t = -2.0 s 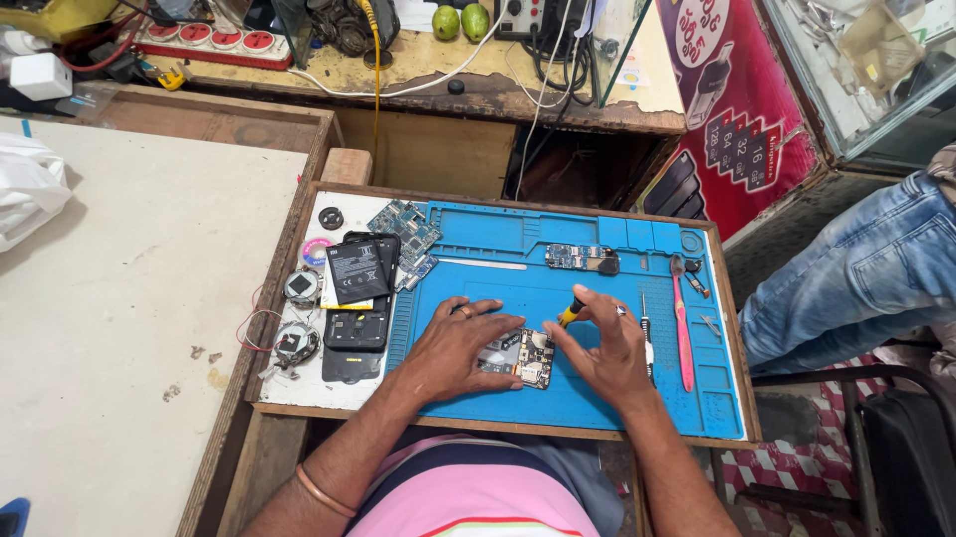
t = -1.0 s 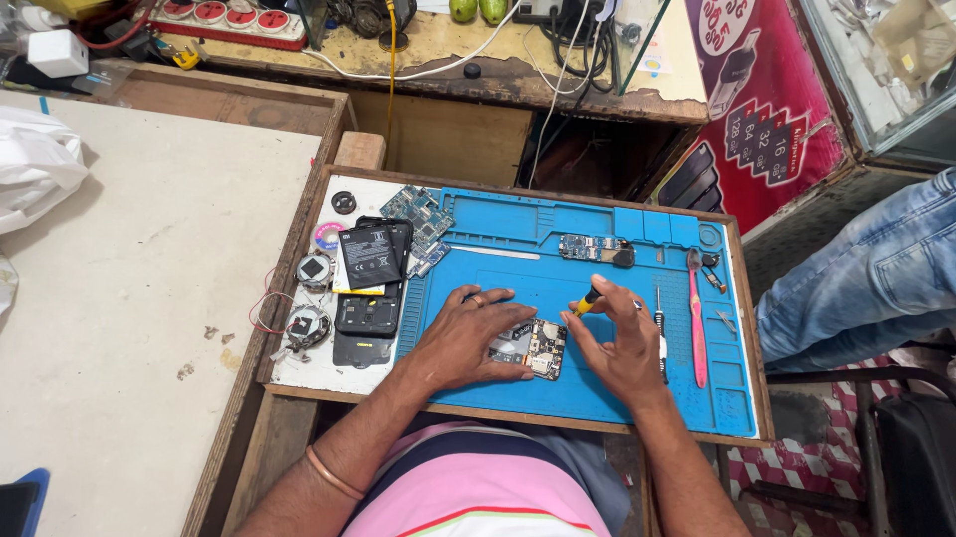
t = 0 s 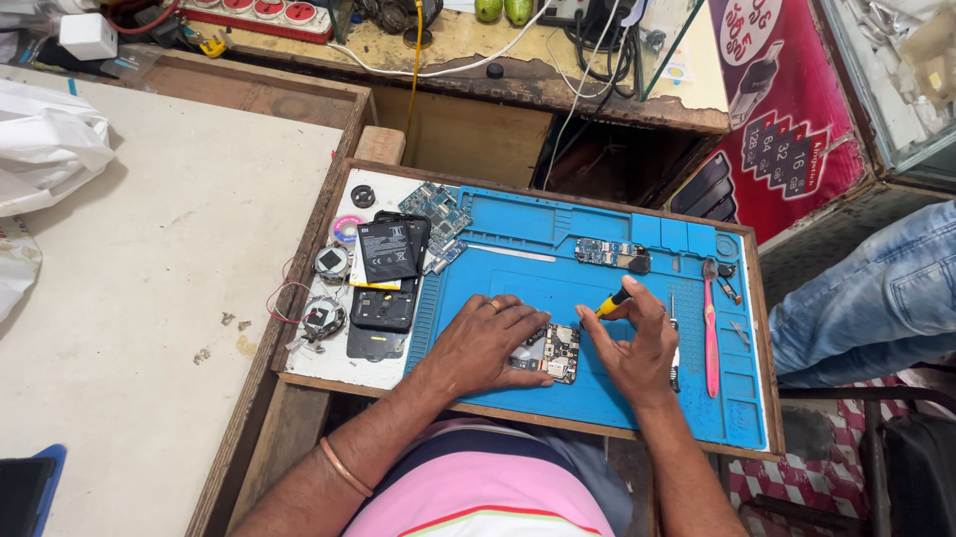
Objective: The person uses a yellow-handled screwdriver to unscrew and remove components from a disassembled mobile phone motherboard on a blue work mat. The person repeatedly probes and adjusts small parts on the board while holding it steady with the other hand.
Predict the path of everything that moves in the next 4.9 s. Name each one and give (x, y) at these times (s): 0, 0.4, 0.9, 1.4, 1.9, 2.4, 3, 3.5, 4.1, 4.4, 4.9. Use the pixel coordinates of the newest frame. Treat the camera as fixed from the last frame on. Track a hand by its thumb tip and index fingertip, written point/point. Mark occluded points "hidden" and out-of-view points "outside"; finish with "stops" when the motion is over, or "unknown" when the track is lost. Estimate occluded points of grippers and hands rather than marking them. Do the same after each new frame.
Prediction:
yellow-handled screwdriver: (606, 307) (611, 308) (602, 312) (602, 308) (606, 308) (597, 312) (604, 312) (626, 307) (636, 303) (613, 309) (616, 316)
left hand: (548, 387)/(543, 317) (550, 389)/(544, 317) (552, 391)/(541, 320) (553, 391)/(543, 319) (552, 390)/(541, 319) (550, 391)/(541, 320) (550, 392)/(540, 323) (551, 392)/(546, 323) (559, 372)/(553, 331) (570, 373)/(564, 353) (560, 354)/(555, 345)
right hand: (584, 313)/(629, 278) (594, 325)/(631, 279) (582, 328)/(621, 285) (580, 321)/(619, 279) (588, 327)/(625, 283) (579, 323)/(613, 287) (585, 327)/(624, 287) (608, 319)/(657, 280) (616, 315)/(664, 271) (593, 322)/(636, 276) (589, 325)/(646, 286)

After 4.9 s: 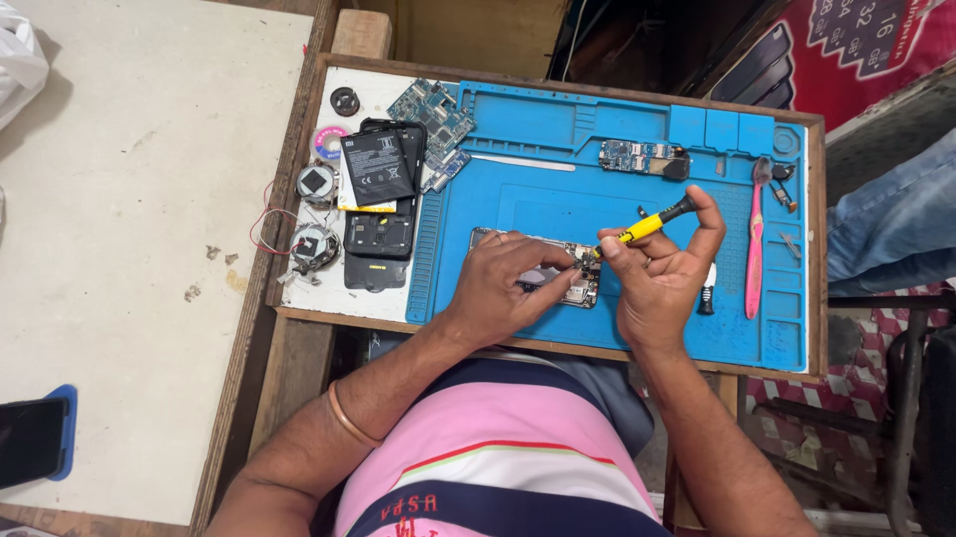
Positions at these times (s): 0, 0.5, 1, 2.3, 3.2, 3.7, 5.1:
yellow-handled screwdriver: (644, 228) (644, 231) (646, 242) (662, 242) (658, 243) (656, 238) (659, 251)
left hand: (574, 277)/(568, 266) (569, 281)/(573, 270) (569, 274)/(568, 263) (550, 267)/(548, 243) (551, 268)/(551, 246) (553, 264)/(552, 245) (549, 268)/(546, 250)
right hand: (610, 240)/(685, 189) (610, 243)/(682, 194) (612, 245)/(678, 199) (621, 248)/(717, 205) (619, 249)/(709, 207) (616, 245)/(706, 205) (628, 255)/(712, 221)

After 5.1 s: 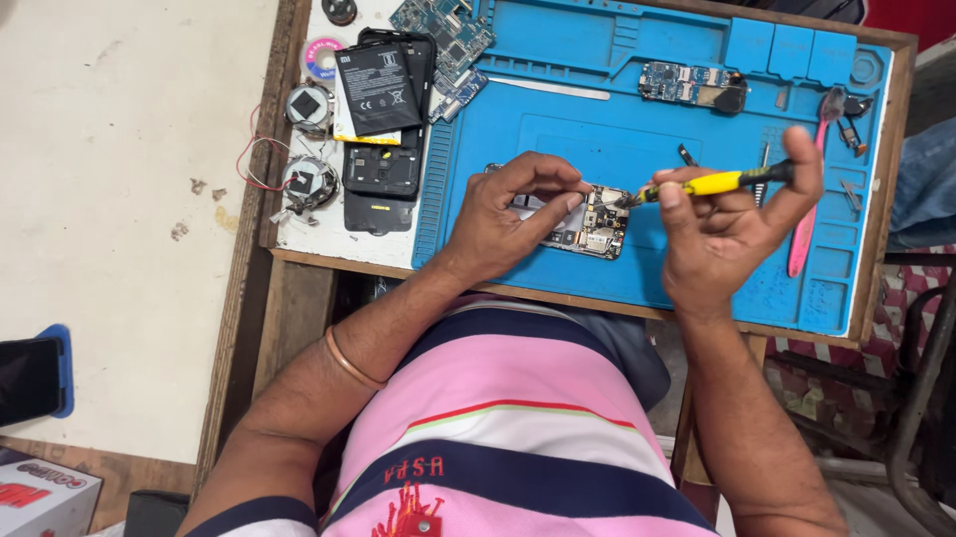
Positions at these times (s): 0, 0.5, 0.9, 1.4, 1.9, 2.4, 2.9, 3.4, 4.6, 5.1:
yellow-handled screwdriver: (711, 183) (696, 173) (658, 173) (682, 169) (676, 175) (676, 183) (687, 182) (710, 176) (695, 174) (691, 171)
left hand: (577, 199)/(576, 177) (574, 199)/(576, 175) (579, 204)/(586, 176) (584, 217)/(585, 195) (589, 224)/(585, 201) (584, 220)/(585, 205) (564, 205)/(568, 202) (564, 202)/(563, 178) (563, 188)/(551, 176) (565, 192)/(548, 175)
right hand: (672, 186)/(784, 148) (664, 171)/(749, 134) (632, 176)/(700, 118) (654, 170)/(728, 123) (642, 175)/(719, 132) (643, 185)/(723, 146) (651, 183)/(734, 143) (676, 172)/(761, 136) (661, 172)/(742, 132) (658, 172)/(736, 131)

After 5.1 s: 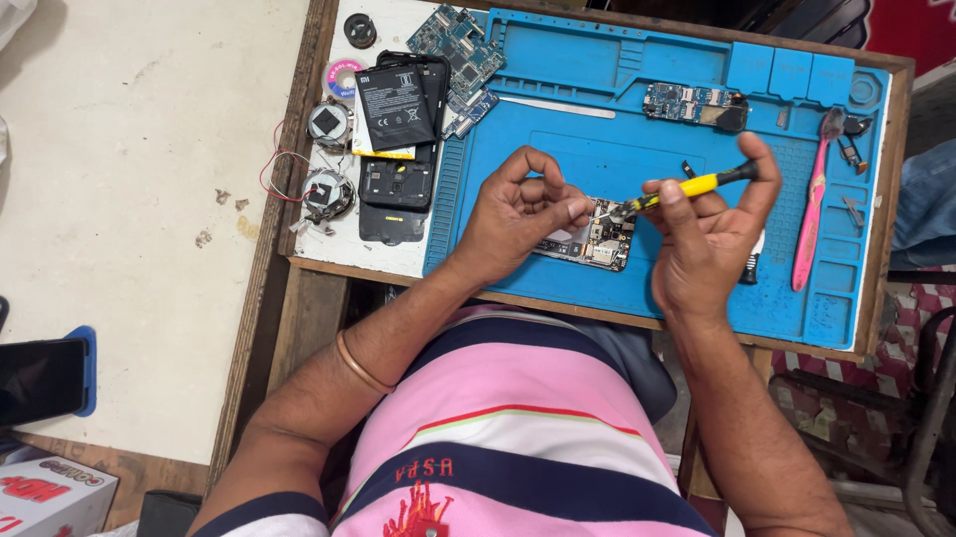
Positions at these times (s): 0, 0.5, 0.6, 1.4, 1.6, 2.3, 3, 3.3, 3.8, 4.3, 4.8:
yellow-handled screwdriver: (696, 185) (675, 189) (682, 186) (680, 190) (673, 193) (678, 183) (671, 183) (675, 182) (681, 187) (684, 192) (680, 196)
left hand: (574, 204)/(558, 188) (570, 196)/(574, 175) (575, 203)/(581, 184) (588, 236)/(590, 218) (587, 234)/(590, 218) (591, 247)/(599, 212) (590, 233)/(592, 216) (589, 227)/(589, 214) (588, 222)/(591, 210) (591, 222)/(592, 205) (589, 227)/(586, 218)
right hand: (665, 185)/(740, 147) (651, 193)/(714, 140) (657, 189)/(721, 141) (657, 200)/(723, 138) (651, 206)/(714, 144) (656, 184)/(710, 135) (661, 184)/(705, 135) (659, 184)/(713, 134) (660, 184)/(720, 148) (661, 185)/(719, 158) (658, 191)/(713, 164)

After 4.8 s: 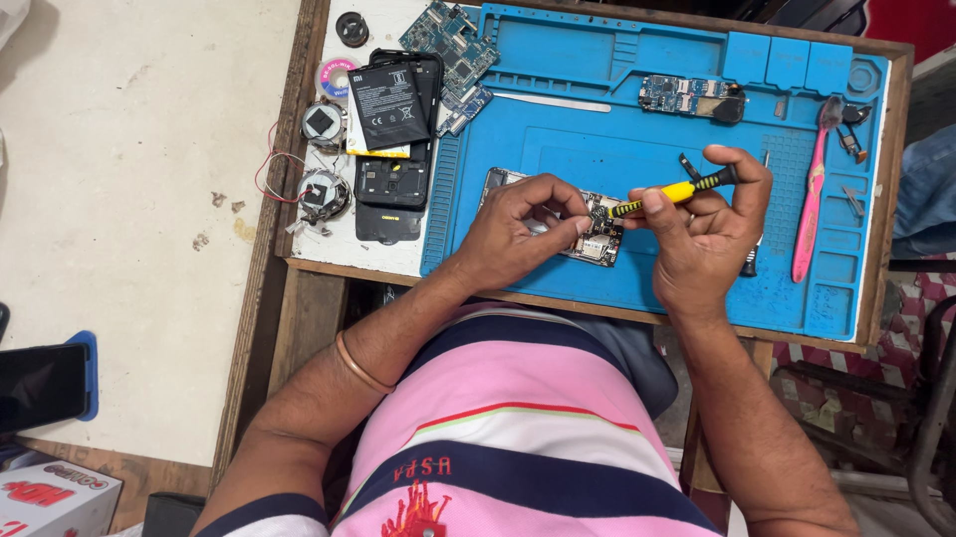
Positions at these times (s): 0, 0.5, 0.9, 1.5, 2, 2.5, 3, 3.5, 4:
yellow-handled screwdriver: (675, 192) (714, 176) (709, 189) (690, 189) (707, 180) (716, 181) (706, 193) (692, 216) (701, 219)
left hand: (584, 225)/(581, 217) (572, 219)/(558, 213) (580, 228)/(558, 221) (583, 229)/(571, 218) (562, 192)/(574, 158) (569, 206)/(573, 168) (577, 217)/(584, 185) (581, 221)/(586, 195) (579, 240)/(586, 202)
right hand: (653, 188)/(707, 160) (707, 169)/(751, 135) (693, 185)/(750, 152) (672, 185)/(726, 151) (689, 177)/(742, 140) (700, 176)/(755, 144) (688, 186)/(751, 156) (663, 219)/(739, 185) (679, 219)/(751, 180)

